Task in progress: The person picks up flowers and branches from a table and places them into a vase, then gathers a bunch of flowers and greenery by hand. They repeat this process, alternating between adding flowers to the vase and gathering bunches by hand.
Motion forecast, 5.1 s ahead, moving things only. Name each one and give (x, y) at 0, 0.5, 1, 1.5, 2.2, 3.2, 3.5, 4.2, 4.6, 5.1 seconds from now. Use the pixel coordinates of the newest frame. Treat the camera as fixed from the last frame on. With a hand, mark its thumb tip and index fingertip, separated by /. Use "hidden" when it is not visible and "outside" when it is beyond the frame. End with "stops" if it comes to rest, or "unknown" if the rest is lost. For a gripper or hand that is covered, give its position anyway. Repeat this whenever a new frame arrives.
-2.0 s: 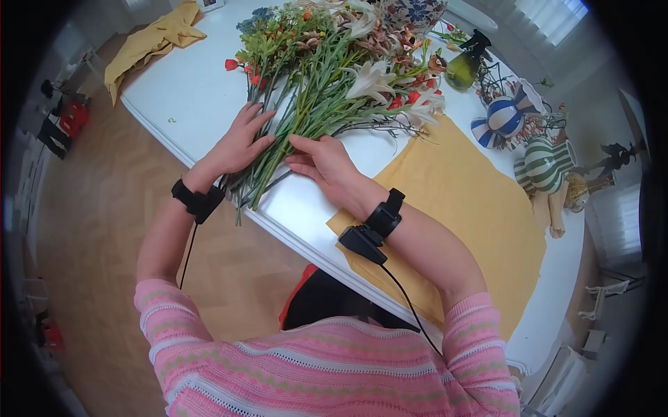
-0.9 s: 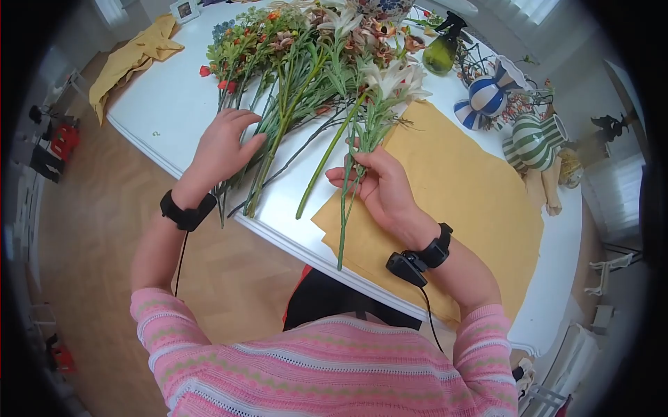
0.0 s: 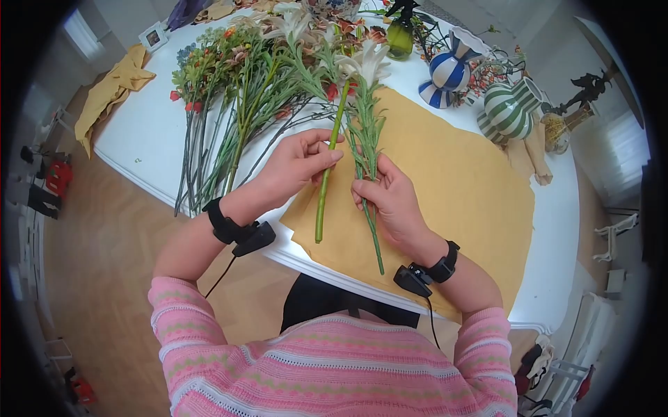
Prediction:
white lily stem with green leaves: (366, 123) (407, 119) (436, 121) (473, 122) (578, 123) (630, 162) (619, 124) (572, 79) (564, 74) (563, 73)
pink-orange orchid with thick green stem: (342, 104) (386, 89) (388, 89) (425, 86) (441, 76) (408, 49) (404, 46) (408, 39) (412, 39) (416, 39)
left hand: (338, 153)/(343, 142) (397, 169)/(396, 148) (424, 158)/(425, 134) (451, 174)/(446, 148) (450, 177)/(445, 161) (434, 146)/(428, 133) (435, 148)/(431, 134) (436, 154)/(432, 143) unknown
right hand: (356, 185)/(354, 159) (388, 191)/(388, 166) (424, 202)/(421, 177) (453, 206)/(447, 208) (534, 173)/(519, 167) (606, 182)/(598, 162) (593, 107)/(584, 102) (539, 80)/(539, 86) (532, 89)/(536, 92) (533, 89)/(532, 91)

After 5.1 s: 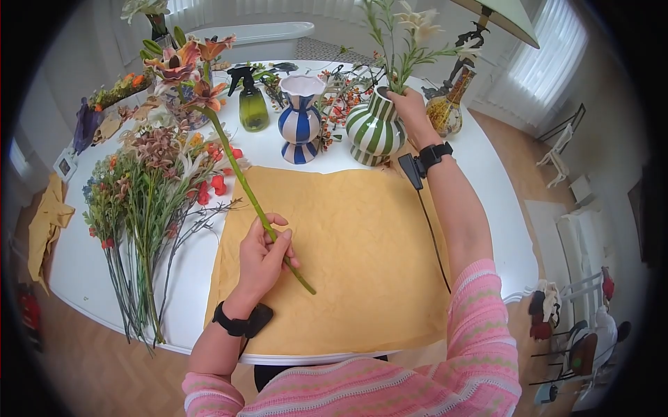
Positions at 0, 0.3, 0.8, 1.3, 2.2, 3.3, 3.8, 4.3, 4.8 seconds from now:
pink-orange orchid with thick green stem: (220, 133) (224, 135) (229, 138) (230, 140) (238, 145) (467, 28) (437, 35) (436, 45) (443, 52)
right hand: (388, 93)/(391, 94) (393, 85)/(397, 93) (393, 91)/(398, 89) (404, 101)/(409, 94) (273, 213)/(276, 207) (463, 25)/(455, 24) (402, 72)/(401, 74) (400, 80)/(406, 74) (396, 91)/(401, 84)

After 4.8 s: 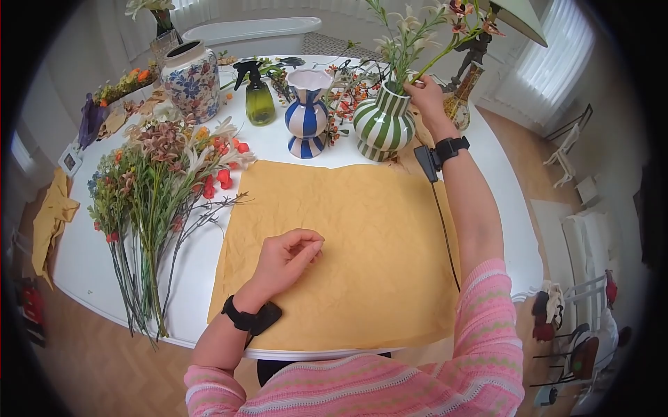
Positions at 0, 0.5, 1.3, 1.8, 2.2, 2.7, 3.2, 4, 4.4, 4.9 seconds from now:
brown branch with red blossoms: (198, 215) (198, 215) (198, 215) (185, 221) (169, 206) (233, 222) (271, 196) (290, 187) (302, 179) (313, 178)
right hand: (404, 86)/(409, 79) (409, 85)/(413, 83) (358, 172)/(354, 158) (324, 209)/(316, 206) (319, 218)/(310, 215) (308, 234)/(301, 233) (321, 226)/(318, 231) (359, 217)/(358, 223) (381, 209)/(378, 216) (398, 205)/(395, 213)

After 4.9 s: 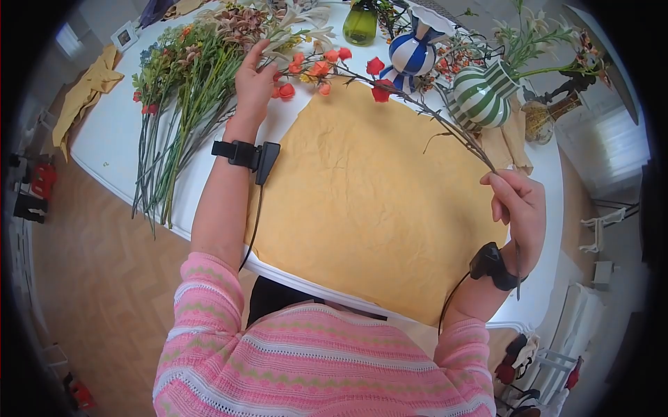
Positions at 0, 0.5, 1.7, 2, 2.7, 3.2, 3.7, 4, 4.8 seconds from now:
brown branch with red blossoms: (426, 108) (432, 109) (504, 72) (487, 48) (506, 60) hidden (589, 45) (563, 45) (570, 56)
left hand: (279, 66)/(270, 44) (287, 80)/(287, 73) (297, 85)/(294, 75) (332, 81)/(321, 69) (451, 136)/(458, 130) (456, 124)/(459, 123) (447, 126)/(451, 124) (449, 134)/(452, 132) (451, 145)/(454, 146)
right hand: (494, 177)/(485, 184) (504, 182)/(494, 188) (544, 178)/(526, 178) (507, 161)/(484, 169) (436, 172)/(428, 174) (592, 72)/(583, 76) (572, 42)/(567, 45) (529, 55)/(525, 60) (522, 59)/(525, 73)

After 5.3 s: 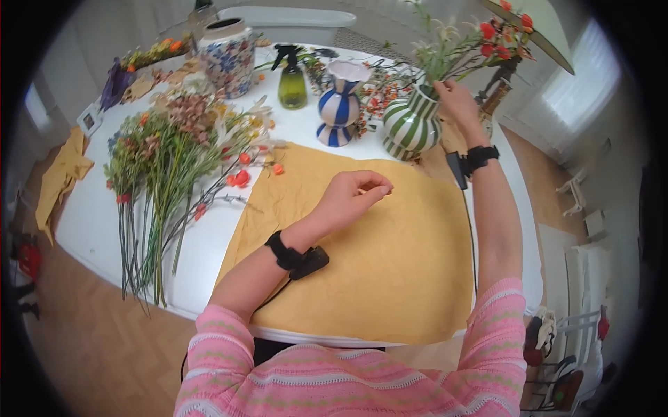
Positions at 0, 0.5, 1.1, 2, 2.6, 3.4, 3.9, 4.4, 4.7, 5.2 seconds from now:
brown branch with coral blossoms: (215, 194) (215, 194) (214, 194) (248, 165) (310, 183) (404, 195) (510, 116) (479, 31) (458, 29) (450, 41)
left hand: (385, 189)/(387, 187) (342, 184)/(344, 176) (200, 209)/(193, 211) (243, 156)/(251, 155) (313, 191)/(318, 187) (317, 184)/(321, 186) (326, 204)/(327, 204) stops
right hand: (437, 82)/(444, 87) (428, 114)/(426, 108) (353, 187)/(350, 182) (292, 220)/(288, 219) (329, 237)/(324, 240) (429, 255)/(415, 258) (489, 147)/(476, 134) (471, 32)/(465, 29) (446, 47)/(443, 56) (431, 75)/(431, 82)

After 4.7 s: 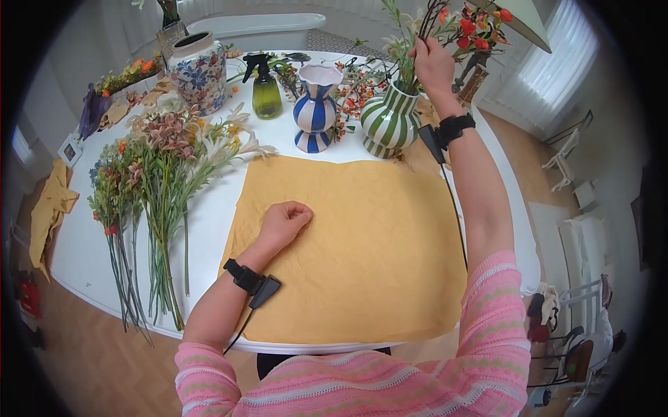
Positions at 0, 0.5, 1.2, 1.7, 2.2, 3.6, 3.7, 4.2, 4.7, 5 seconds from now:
brown branch with coral blossoms: (429, 21) (422, 33) (418, 39) (409, 42) stops
left hand: (309, 215)/(310, 217) (310, 216)/(310, 217) (310, 216)/(310, 217) (310, 217)/(310, 217) (267, 223)/(262, 205) (165, 259)/(154, 242) (167, 257)/(154, 239) (174, 249)/(168, 233) (178, 241)/(173, 230) (184, 235)/(178, 223)
right hand: (418, 40)/(416, 50) (405, 70)/(406, 77) (410, 79)/(416, 72) (394, 115)/(399, 98) (332, 197)/(326, 183) (320, 226)/(316, 219) (320, 226)/(316, 220) (313, 235)/(309, 229) (273, 254)/(269, 247) (231, 242)/(231, 229)

